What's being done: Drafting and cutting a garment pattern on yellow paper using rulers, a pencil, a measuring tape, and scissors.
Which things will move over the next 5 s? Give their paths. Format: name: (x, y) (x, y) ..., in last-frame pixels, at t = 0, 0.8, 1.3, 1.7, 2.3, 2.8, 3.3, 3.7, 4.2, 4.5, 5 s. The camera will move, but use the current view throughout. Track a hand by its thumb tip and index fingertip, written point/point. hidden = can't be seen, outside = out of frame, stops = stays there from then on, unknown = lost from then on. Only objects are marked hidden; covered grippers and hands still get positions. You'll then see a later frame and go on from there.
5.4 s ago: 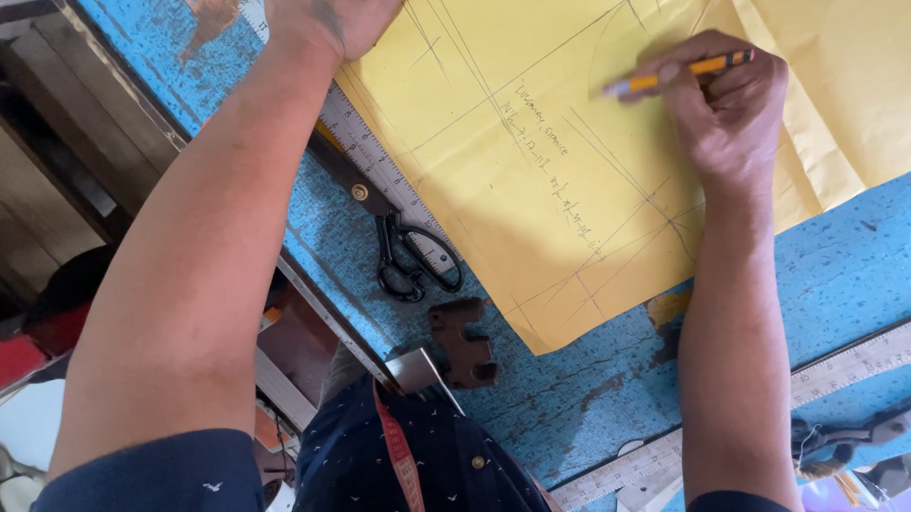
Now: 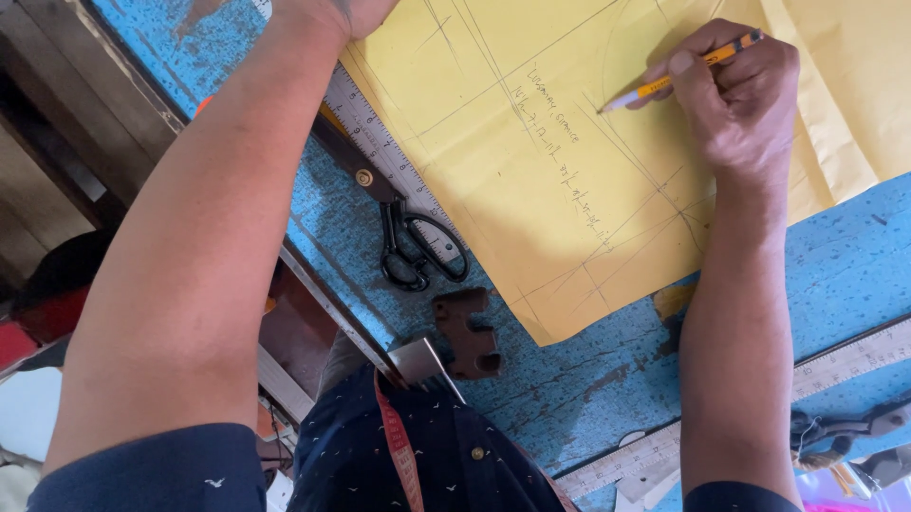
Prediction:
orange pencil: (680, 74) (679, 72) (706, 83) (710, 293) (246, 268) (210, 208) (268, 263) (294, 310) (324, 362) (349, 406) hidden
wooden drawer: hidden hidden hidden hidden (174, 138) (160, 173) (202, 169) (200, 165) (163, 201) (119, 212) (190, 232)
right hand: (682, 55)/(696, 121) (681, 53)/(679, 104) (703, 60)/(684, 93) (738, 256)/(737, 278) (230, 264)/(243, 247) (208, 212)/(222, 173) (246, 276)/(274, 252) (264, 291)/(272, 274) (232, 329)/(231, 328) (314, 422)/(342, 392) (203, 302)/(215, 282)

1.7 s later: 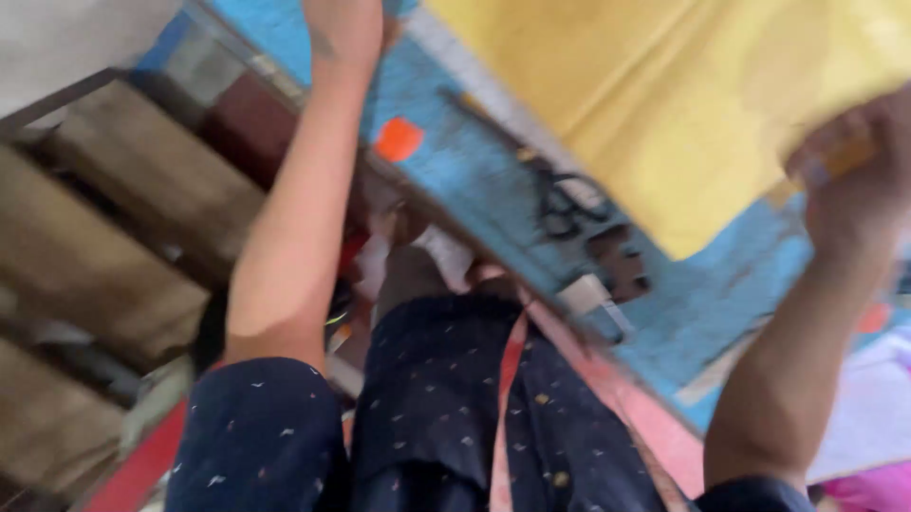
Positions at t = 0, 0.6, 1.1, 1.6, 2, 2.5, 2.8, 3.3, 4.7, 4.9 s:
orange pencil: (833, 161) (423, 250) (366, 215) (410, 254) (446, 285) (486, 319) (519, 347) hidden hidden hidden
wooden drawer: hidden (335, 163) (328, 194) (346, 186) (345, 184) (332, 216) (293, 236) (345, 241) (342, 227) (329, 226)
white and red French curve template: hidden hidden hidden hidden hidden hidden hidden hidden (257, 171) (376, 219)
right hand: (853, 126)/(852, 144) (410, 249)/(414, 235) (364, 219)/(371, 184) (396, 268)/(412, 244) (405, 280)/(410, 265) (387, 318)/(384, 318) (495, 365)/(508, 339) (383, 290)/(387, 272) (276, 179)/(278, 170) (384, 222)/(402, 167)

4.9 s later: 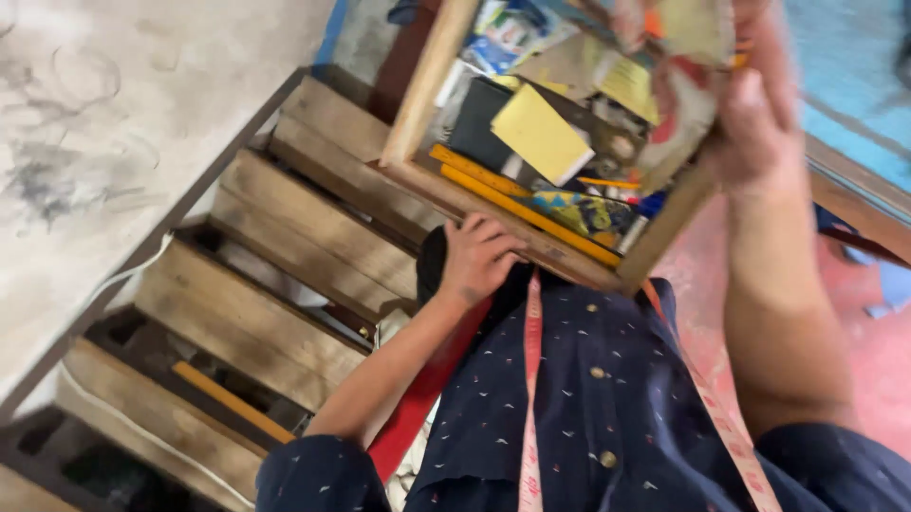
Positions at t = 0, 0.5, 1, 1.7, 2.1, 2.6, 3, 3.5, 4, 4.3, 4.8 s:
wooden drawer: (555, 142) (610, 51) hidden hidden hidden hidden hidden hidden hidden hidden hidden
white and red French curve template: (683, 85) outside outside outside outside outside outside outside outside outside outside
left hand: (515, 248)/(521, 248) (629, 76)/(587, 59) outside outside outside outside outside outside outside outside outside
right hand: (718, 75)/(713, 7) outside unknown

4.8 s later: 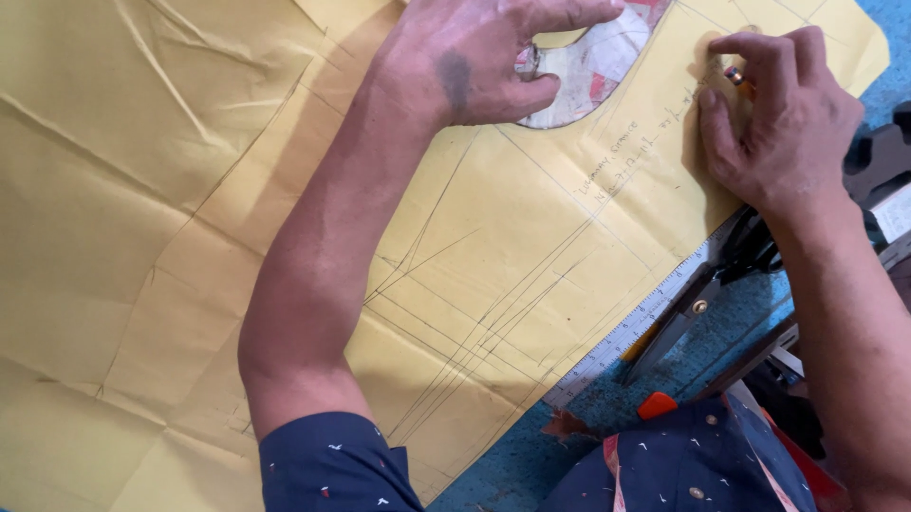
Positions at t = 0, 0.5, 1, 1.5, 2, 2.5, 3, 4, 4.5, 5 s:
orange pencil: (742, 82) (756, 76) (760, 98) (626, 142) (651, 105) (790, 84) (783, 84) (710, 127) (715, 54) (748, 70)
left hand: (536, 73)/(610, 6) (539, 72)/(612, 5) (556, 77)/(614, 4) (564, 88)/(608, 4) (592, 94)/(608, 9) (567, 81)/(615, 1) (560, 79)/(618, 3) (559, 82)/(614, 4) (564, 96)/(607, 10) (552, 101)/(600, 9)
right hand: (713, 86)/(728, 43) (718, 93)/(732, 40) (759, 88)/(699, 79) (612, 138)/(600, 125) (617, 93)/(617, 97) (829, 71)/(766, 70) (820, 74)/(758, 74) (690, 127)/(673, 113) (686, 38)/(676, 58) (720, 58)/(693, 94)

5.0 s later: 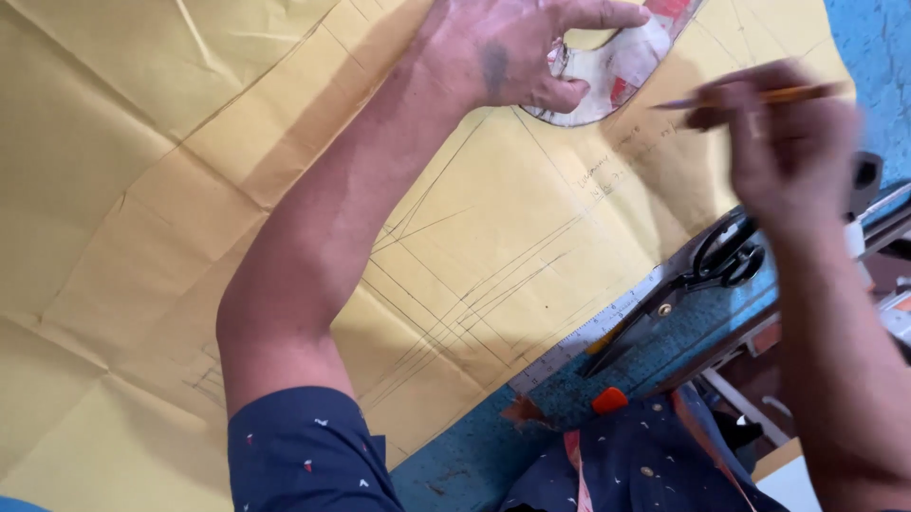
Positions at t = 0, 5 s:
orange pencil: (752, 97) outside
right hand: (730, 81)/(698, 112) outside

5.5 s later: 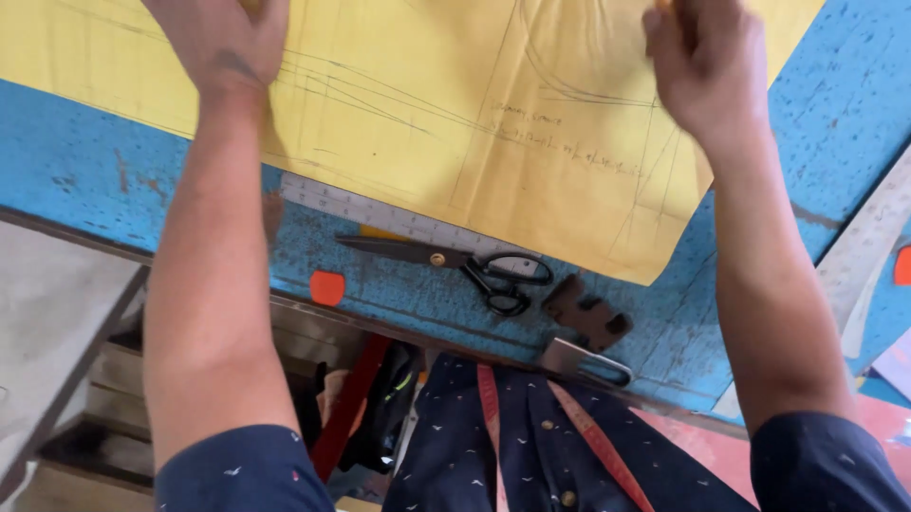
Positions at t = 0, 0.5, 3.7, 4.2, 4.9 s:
orange pencil: (665, 6) (699, 327) (658, 357) stops
white and red French curve template: hidden (271, 164) (131, 203) stops
pink measuring tape: hidden hidden (511, 144) (551, 143) (546, 115)
right hand: (666, 17)/(679, 52) (707, 344)/(705, 326) (561, 172)/(565, 174) (544, 148)/(573, 134) (556, 131)/(560, 141)

